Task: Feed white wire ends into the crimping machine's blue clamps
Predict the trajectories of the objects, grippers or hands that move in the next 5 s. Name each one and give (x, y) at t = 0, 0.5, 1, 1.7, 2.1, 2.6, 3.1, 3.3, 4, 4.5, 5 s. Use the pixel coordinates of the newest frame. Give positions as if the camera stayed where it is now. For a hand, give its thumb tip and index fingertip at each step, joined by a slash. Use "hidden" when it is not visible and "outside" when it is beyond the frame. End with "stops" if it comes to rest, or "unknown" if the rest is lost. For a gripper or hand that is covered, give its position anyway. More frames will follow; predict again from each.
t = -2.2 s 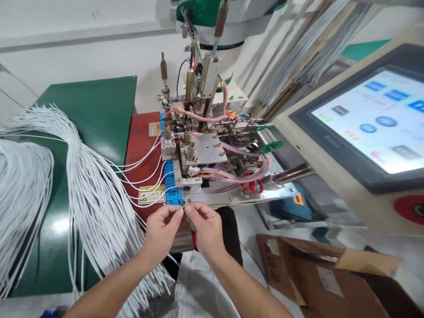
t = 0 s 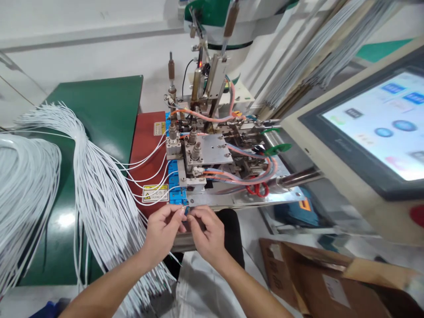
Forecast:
left hand: (183, 210)/(185, 212) (185, 218)/(191, 225) (182, 221)/(190, 220) (186, 217)/(191, 216) (185, 213)/(186, 210) (188, 213)/(189, 212) (185, 215)/(188, 215) (184, 209)/(184, 210) (194, 212)/(194, 208) (181, 215)/(182, 210) (173, 205)/(176, 210)
right hand: (192, 217)/(189, 222) (191, 215)/(191, 222) (188, 219)/(192, 220) (193, 215)/(193, 220) (192, 217)/(192, 226) (194, 210)/(194, 216) (195, 211)/(193, 216) (193, 214)/(192, 222) (198, 212)/(195, 215) (196, 204)/(195, 209) (193, 204)/(191, 209)

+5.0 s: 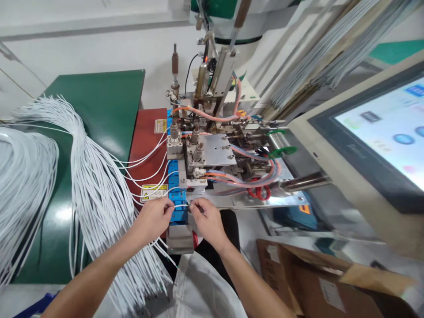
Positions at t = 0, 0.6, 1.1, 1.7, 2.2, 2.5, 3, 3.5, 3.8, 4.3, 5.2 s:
long bundle of white wires: (98, 185) (98, 185) (98, 185) (98, 185) (98, 185) (98, 185) (109, 182) (115, 181) (113, 180) (105, 187) (109, 179)
single white wire: (180, 206) (179, 207) (180, 206) (181, 206) (172, 193) stops
left hand: (172, 206)/(175, 211) (171, 206)/(175, 211) (171, 206)/(173, 211) (170, 209)/(170, 211) (165, 213)/(173, 202) (121, 188)/(120, 177) unknown
right hand: (192, 205)/(191, 210) (193, 207)/(190, 207) (193, 203)/(191, 209) (191, 199)/(193, 212) (211, 197)/(204, 208) (200, 235)/(196, 243) unknown

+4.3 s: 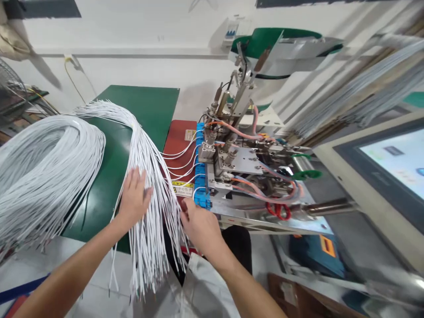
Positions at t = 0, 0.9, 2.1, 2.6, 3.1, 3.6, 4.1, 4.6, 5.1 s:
single white wire: hidden (192, 230) (217, 195) (218, 196) (216, 195) (216, 205) (215, 195) (214, 198) (209, 199)
left hand: (153, 189)/(148, 171) (185, 223)/(186, 230) (211, 200)/(213, 201) (212, 202)/(215, 205) (208, 201)/(209, 203) (208, 210)/(212, 218) (207, 201)/(208, 202) (207, 203)/(207, 195) (197, 199)/(201, 202)
right hand: (186, 212)/(184, 206) (223, 228)/(219, 228) (226, 201)/(220, 202) (218, 203)/(216, 206) (217, 201)/(215, 203) (217, 209)/(215, 213) (216, 200)/(214, 202) (218, 201)/(216, 205) (216, 203)/(214, 208)

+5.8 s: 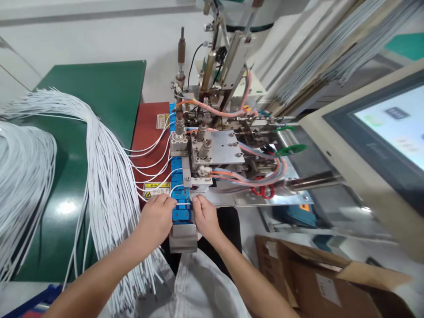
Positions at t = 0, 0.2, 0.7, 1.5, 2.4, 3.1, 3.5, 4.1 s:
single white wire: (182, 204) (183, 203) (173, 173) stops
single white wire: hidden hidden (169, 250) (188, 209) (183, 210) stops
left hand: (171, 204)/(176, 205) (171, 206)/(178, 202) (166, 239)/(161, 248) (183, 212)/(187, 210) (179, 212)/(185, 213) (178, 211)/(183, 210) (178, 211)/(181, 209) (180, 211)/(184, 201)
right hand: (194, 197)/(197, 211) (200, 195)/(199, 205) (220, 198)/(214, 210) (196, 208)/(193, 213) (189, 209)/(187, 214) (190, 208)/(187, 212) (188, 206)/(188, 216) (192, 209)/(189, 211)

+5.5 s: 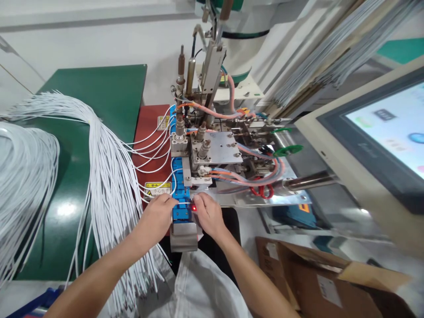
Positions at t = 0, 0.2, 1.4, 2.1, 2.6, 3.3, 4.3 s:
single white wire: (184, 203) (184, 203) (177, 186) stops
single white wire: hidden hidden (169, 232) (193, 215) (194, 212) (189, 207) (188, 208)
left hand: (170, 205)/(178, 208) (169, 207)/(178, 207) (168, 230)/(170, 232) (190, 220)/(196, 210) (188, 214)/(194, 214) (186, 210)/(186, 211) (189, 211)/(185, 210)
right hand: (196, 196)/(195, 206) (194, 196)/(197, 209) (222, 202)/(216, 214) (201, 216)/(199, 219) (198, 212)/(196, 217) (194, 207)/(192, 212) (191, 208)/(189, 214)

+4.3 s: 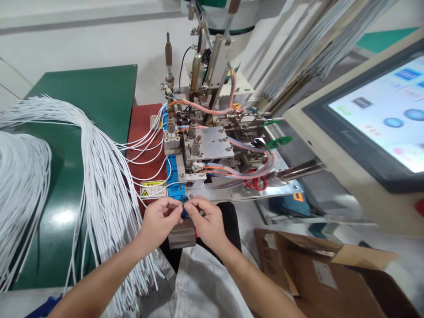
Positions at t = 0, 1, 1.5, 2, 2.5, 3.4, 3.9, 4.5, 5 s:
single white wire: (182, 205) (182, 201) (181, 200) (179, 193) (172, 184) stops
single white wire: hidden hidden hidden hidden (177, 216) (182, 203) (179, 200) stops
left hand: (184, 208)/(181, 208) (172, 201)/(176, 202) (171, 201)/(174, 204) (169, 207)/(175, 199) (172, 217)/(173, 219) (176, 204)/(181, 206) (173, 202)/(179, 206) (173, 203)/(178, 207) (174, 206)/(176, 207)
right hand: (186, 205)/(185, 211) (192, 200)/(191, 206) (191, 195)/(190, 203) (201, 189)/(197, 196) (203, 205)/(197, 209) (189, 202)/(186, 204) (186, 200)/(183, 204) (181, 200)/(181, 204) (184, 200)/(183, 207)

